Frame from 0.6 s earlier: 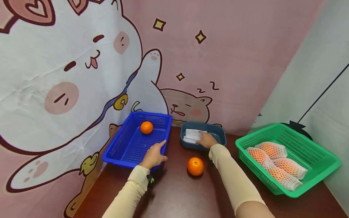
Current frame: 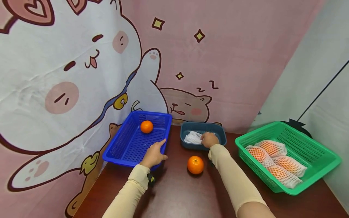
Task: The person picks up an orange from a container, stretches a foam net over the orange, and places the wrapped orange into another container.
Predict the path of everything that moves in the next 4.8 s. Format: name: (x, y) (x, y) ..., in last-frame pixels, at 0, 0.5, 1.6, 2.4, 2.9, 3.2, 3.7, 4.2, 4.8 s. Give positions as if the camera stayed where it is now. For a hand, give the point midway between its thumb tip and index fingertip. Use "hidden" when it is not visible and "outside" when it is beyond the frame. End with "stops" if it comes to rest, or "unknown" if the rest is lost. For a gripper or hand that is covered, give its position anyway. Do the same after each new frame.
white foam net: (196, 136) (198, 131) (207, 149) (209, 160) (209, 164) (210, 165) (213, 167) (214, 165) (219, 166)
left hand: (170, 148) (171, 148) (184, 148) (204, 159) (211, 162) (211, 164) (214, 164) (205, 159) (203, 164)
right hand: (205, 141) (208, 134) (219, 158) (221, 162) (210, 155) (219, 163) (215, 161) (216, 162) (220, 163)

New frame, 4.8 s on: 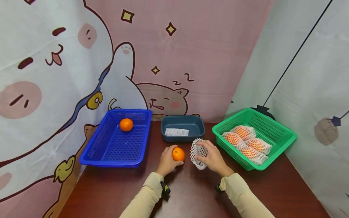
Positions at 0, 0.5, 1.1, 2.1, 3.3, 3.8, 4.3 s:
orange: (178, 154) (178, 148) (185, 148) (183, 154) (180, 153) (179, 153) (180, 151)
white foam net: (198, 154) (196, 155) (196, 158) (192, 155) (183, 146) (183, 150) (181, 151)
left hand: (184, 154) (184, 147) (188, 146) (188, 153) (184, 151) (182, 148) (181, 149)
right hand: (199, 151) (197, 153) (194, 154) (193, 152) (194, 149) (190, 154) (184, 160)

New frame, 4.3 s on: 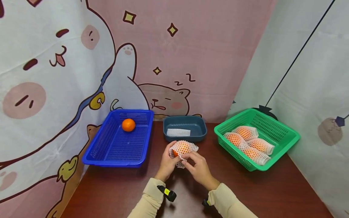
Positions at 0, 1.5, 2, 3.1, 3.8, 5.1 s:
orange: (182, 151) (194, 158) (193, 159) (198, 164) (225, 145) (275, 132)
white foam net: (183, 151) (192, 159) (191, 159) (195, 164) (221, 145) (273, 131)
left hand: (183, 149) (186, 150) (192, 156) (159, 142) (153, 144) (153, 144)
right hand: (186, 160) (196, 156) (194, 157) (200, 161) (227, 144) (278, 130)

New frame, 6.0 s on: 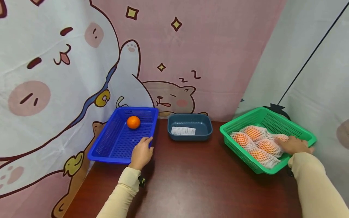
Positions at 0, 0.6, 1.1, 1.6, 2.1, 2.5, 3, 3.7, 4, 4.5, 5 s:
orange: (133, 122) (133, 122) (133, 122) (133, 122) (133, 122) (133, 122) (134, 121) (134, 122) (134, 124) (136, 126) (149, 118)
left hand: (156, 142) (156, 142) (156, 142) (156, 142) (157, 142) (146, 124) (140, 121) (138, 122) (139, 125) (141, 126) (154, 119)
right hand: (290, 139) (273, 128) (243, 145) (241, 147) stops

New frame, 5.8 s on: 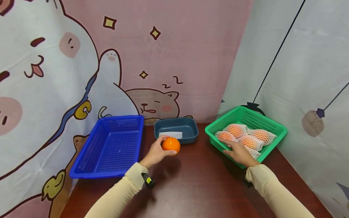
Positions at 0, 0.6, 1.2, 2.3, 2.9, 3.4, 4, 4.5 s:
orange: (171, 146) (175, 155) stops
left hand: (177, 144) (182, 155) (183, 155) (164, 139) (145, 146) (145, 150) stops
right hand: (226, 146) (226, 146) (226, 145) (226, 145) (225, 145) (225, 145) (202, 129) (184, 130)

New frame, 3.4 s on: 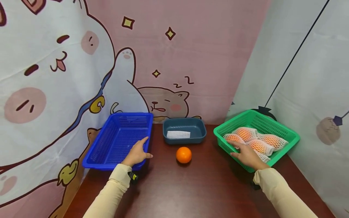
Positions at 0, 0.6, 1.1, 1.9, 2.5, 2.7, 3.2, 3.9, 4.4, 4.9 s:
white foam net: (178, 134) (178, 134) (178, 134) (176, 135) (178, 131) (182, 126) (190, 138) (185, 148) (187, 151) (191, 155)
left hand: (153, 147) (154, 146) (154, 146) (154, 146) (154, 146) (154, 146) (156, 145) (181, 144) (189, 150) (194, 153)
right hand: (233, 147) (211, 130) (192, 130) (186, 130) (188, 131) (191, 127) (202, 138) (195, 147) (187, 142) (194, 150)

